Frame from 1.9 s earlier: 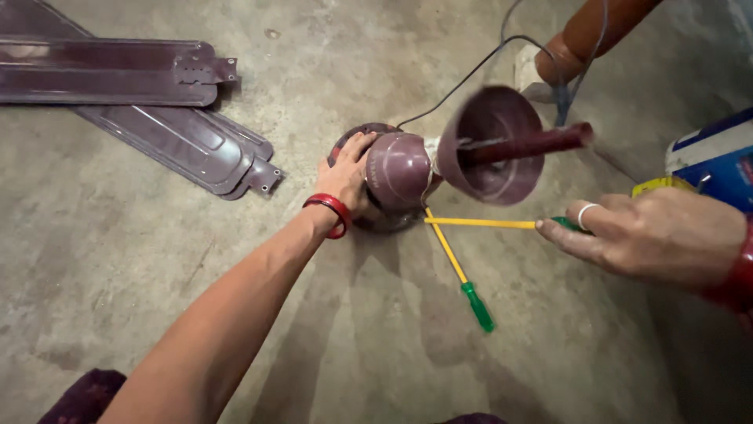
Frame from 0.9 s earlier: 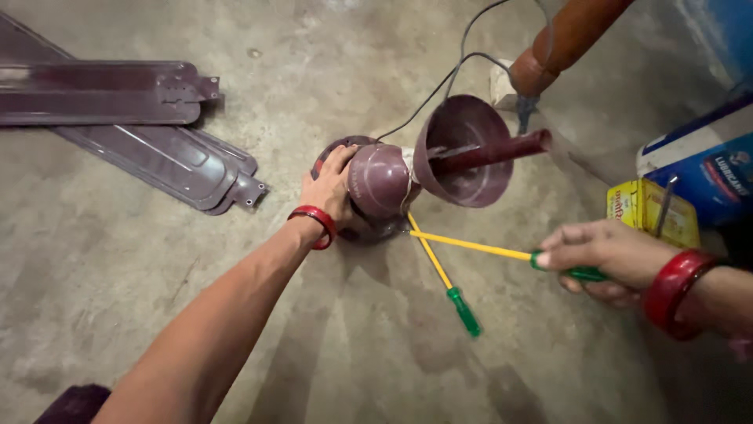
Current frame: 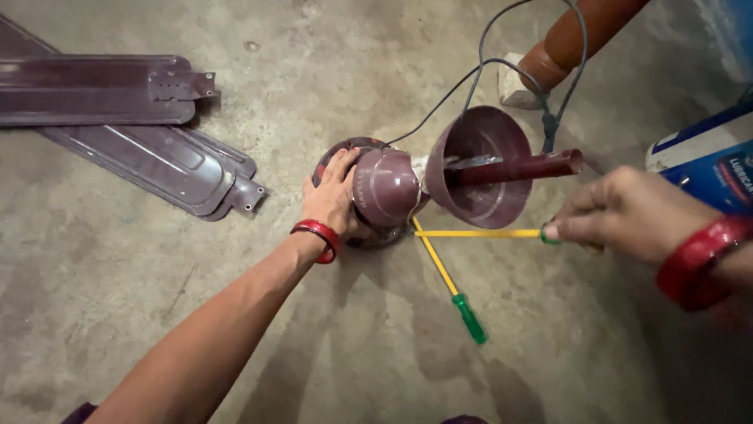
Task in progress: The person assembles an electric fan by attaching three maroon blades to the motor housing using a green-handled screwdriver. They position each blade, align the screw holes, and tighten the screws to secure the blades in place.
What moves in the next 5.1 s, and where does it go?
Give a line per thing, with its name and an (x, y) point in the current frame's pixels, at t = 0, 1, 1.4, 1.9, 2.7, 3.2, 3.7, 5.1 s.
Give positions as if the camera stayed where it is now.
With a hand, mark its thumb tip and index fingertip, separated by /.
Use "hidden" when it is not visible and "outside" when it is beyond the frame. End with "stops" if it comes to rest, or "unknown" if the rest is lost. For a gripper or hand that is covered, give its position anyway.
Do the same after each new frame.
maroon fan motor housing with downrod: (408, 183) (380, 159) stops
long green-handled yellow screwdriver: (512, 233) (474, 221) (460, 227) (527, 215) (455, 191) (463, 193) (469, 171) (516, 206)
green-handled yellow screwdriver: (451, 285) (451, 285) (500, 300) (698, 370) stops
maroon fan blade: (88, 91) (88, 91) (88, 91) (88, 91) outside outside outside (538, 233)
left hand: (368, 239)/(366, 158) (380, 239)/(332, 156) (380, 240)/(329, 159) (377, 250)/(345, 165) (187, 122)/(154, 99) (167, 108)/(151, 82) (124, 76)/(117, 71) outside
right hand: (553, 234)/(566, 241) (453, 278)/(461, 272) (457, 280)/(467, 268) (503, 260)/(516, 262) (456, 237)/(466, 232) (466, 222)/(477, 215) (464, 219)/(475, 189) (551, 32)/(525, 51)

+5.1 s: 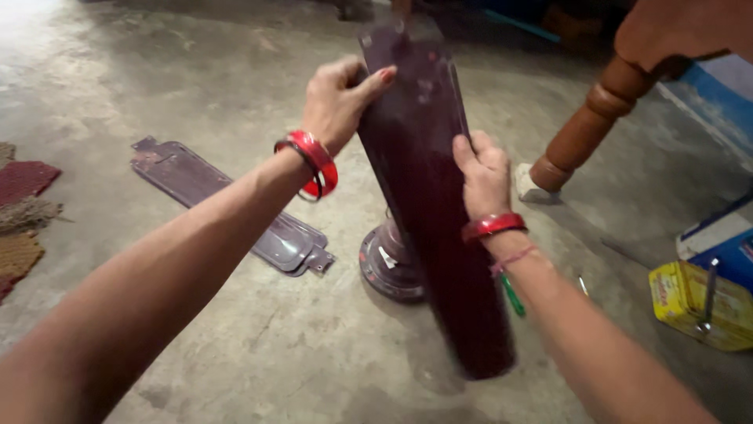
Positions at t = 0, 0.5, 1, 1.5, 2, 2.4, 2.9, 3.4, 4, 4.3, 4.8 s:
maroon fan motor housing with downrod: (392, 253) (392, 253) (406, 228) (397, 235) (403, 232) (400, 233) (405, 241) (405, 236) (406, 240) stops
maroon fan blade: (438, 206) (546, 309) (545, 331) (520, 337) (512, 349) (513, 355) (515, 360) (505, 353) (505, 351) (501, 349) (503, 345)
left hand: (385, 68)/(361, 91) (415, 215)/(381, 171) (424, 271)/(372, 240) (383, 262)/(383, 236) (407, 284)/(384, 234) (403, 284)/(382, 237) (409, 296)/(370, 248) (397, 311)/(402, 295) (399, 325)/(415, 309) (398, 311)/(419, 298) (397, 306)/(422, 295)
right hand: (455, 139)/(451, 149) (529, 251)/(530, 267) (516, 290)/(515, 301) (501, 303)/(503, 312) (486, 315)/(497, 333) (486, 318)/(491, 332) (491, 319)/(493, 324) (488, 317)/(490, 321) (486, 316)/(489, 322) (483, 317)/(491, 319) (496, 311)/(504, 297)

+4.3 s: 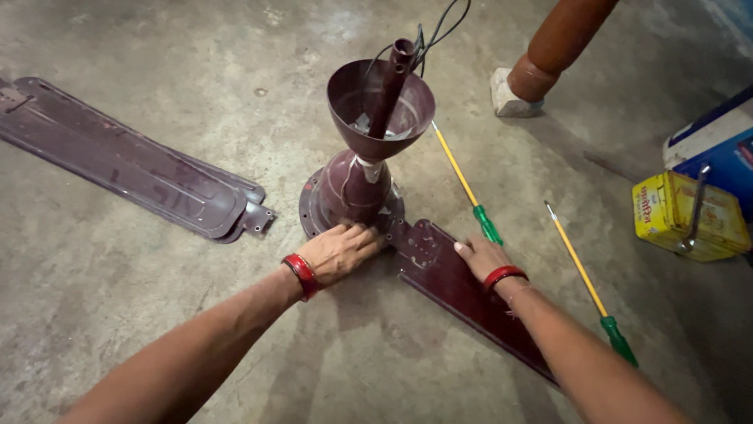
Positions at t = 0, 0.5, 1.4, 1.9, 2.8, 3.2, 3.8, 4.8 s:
long green-handled yellow screwdriver: (466, 188) (466, 188) (466, 188) (466, 188) (460, 170) (455, 215) (454, 212) (527, 212)
maroon fan blade: (480, 299) (481, 300) (500, 298) (501, 288) (518, 269) (523, 279) (527, 263) (529, 250)
left hand: (358, 258)/(383, 239) (357, 251)/(387, 234) (367, 249)/(393, 227) (370, 254)/(403, 219) (388, 253)/(397, 216) (390, 255)/(398, 219) (385, 256)/(398, 224) (378, 238)/(390, 228)
right hand: (458, 246)/(466, 246) (472, 239)/(482, 222) (441, 309)/(452, 239) (444, 300)/(447, 231) (478, 209)/(487, 206) (458, 295)/(479, 251) (470, 285)/(476, 236) (570, 251)/(566, 226)

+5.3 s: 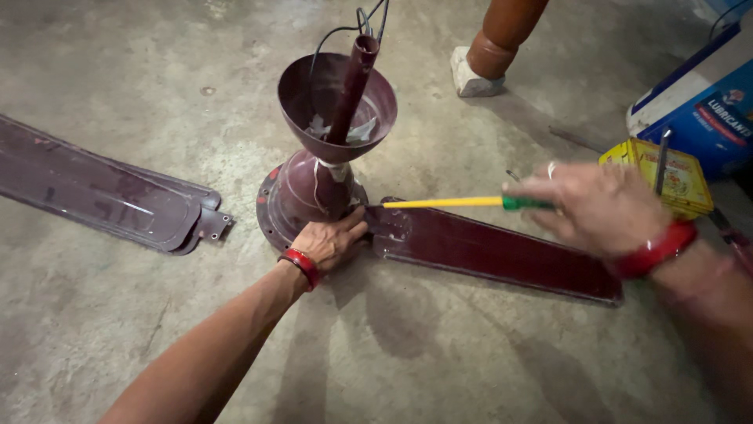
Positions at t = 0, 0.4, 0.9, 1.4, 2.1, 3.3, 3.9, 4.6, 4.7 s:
maroon fan motor housing with downrod: (322, 174) (323, 175) (329, 169) (323, 171) (324, 165) (321, 162) (318, 163) (310, 160) (310, 160)
long green-handled yellow screwdriver: (471, 201) (423, 155) (401, 145) (408, 146) (405, 140) (414, 140) (429, 136) (551, 180) (563, 235)
left hand: (362, 243)/(361, 230) (359, 239)/(362, 228) (357, 232)/(365, 221) (365, 233)/(363, 221) (357, 228)/(364, 221) (364, 228)/(365, 216) (357, 223)/(363, 211) stops
right hand: (527, 217)/(506, 190) (439, 145)/(454, 111) (412, 103)/(428, 75) (419, 90)/(426, 60) (420, 110)/(433, 75) (434, 99)/(453, 65) (448, 67)/(459, 48) (580, 57)/(594, 39) (515, 112)/(531, 89)

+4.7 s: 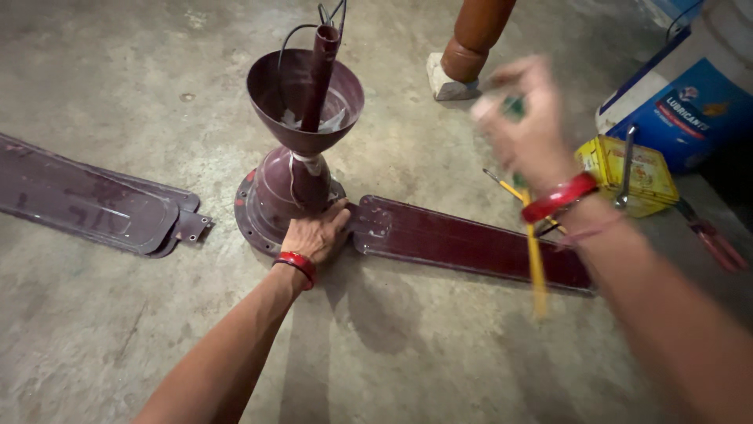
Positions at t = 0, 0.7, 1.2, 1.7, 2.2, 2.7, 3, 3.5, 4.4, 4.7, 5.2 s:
maroon fan motor housing with downrod: (295, 168) (303, 175) (299, 179) (303, 179) (299, 178) (291, 186) (290, 185) (274, 173) (280, 188) (280, 190) (285, 184)
long green-handled yellow screwdriver: (529, 224) (516, 245) (516, 208) (509, 176) (496, 160) (472, 171) (458, 178) (435, 189) (493, 170) (497, 174) (497, 186)
maroon fan blade: (473, 243) (474, 245) (476, 219) (462, 193) (446, 171) (441, 175) (441, 175) (441, 175) (459, 197) (463, 203) (465, 209)
left hand: (341, 229)/(345, 213) (346, 232)/(349, 217) (355, 235)/(348, 219) (356, 232)/(353, 220) (341, 237)/(355, 220) (352, 243)/(351, 224) (350, 241)/(350, 222) (349, 239)/(340, 200) (356, 245)/(334, 195) (356, 241)/(338, 196) (346, 227)/(338, 203)
right hand: (483, 114)/(497, 93) (420, 273)/(404, 206) (433, 256)/(400, 196) (435, 233)/(394, 182) (429, 204)/(385, 171) (498, 190)/(505, 187) (501, 207)/(510, 203) (419, 209)/(419, 162) (422, 239)/(390, 178) (420, 247)/(391, 182) (421, 252)/(393, 186)

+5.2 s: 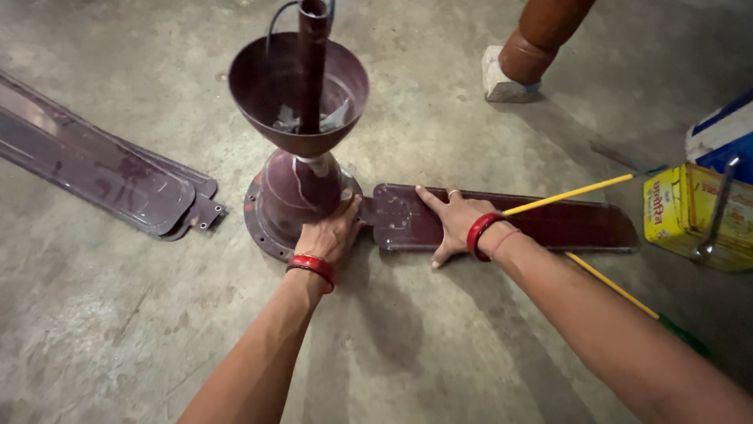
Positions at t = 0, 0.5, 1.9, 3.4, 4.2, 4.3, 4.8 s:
maroon fan motor housing with downrod: (301, 168) (306, 169) (322, 162) (315, 168) (319, 163) stops
long green-handled yellow screwdriver: (541, 203) (520, 160) (412, 202) (401, 203) (392, 173) (385, 175) (376, 161)
maroon fan blade: (500, 220) (485, 224) stops
left hand: (360, 223)/(356, 195) (358, 222)/(357, 196) (357, 231)/(360, 197) (356, 251)/(357, 199) (355, 238)/(360, 200) (355, 238)/(359, 200) (350, 227)/(358, 204)
right hand: (438, 265)/(419, 185) (503, 90)/(494, 64) (430, 168)/(463, 155) (413, 176)/(442, 162) (389, 119)/(458, 74) (387, 119)/(466, 64) (384, 79)/(418, 70)

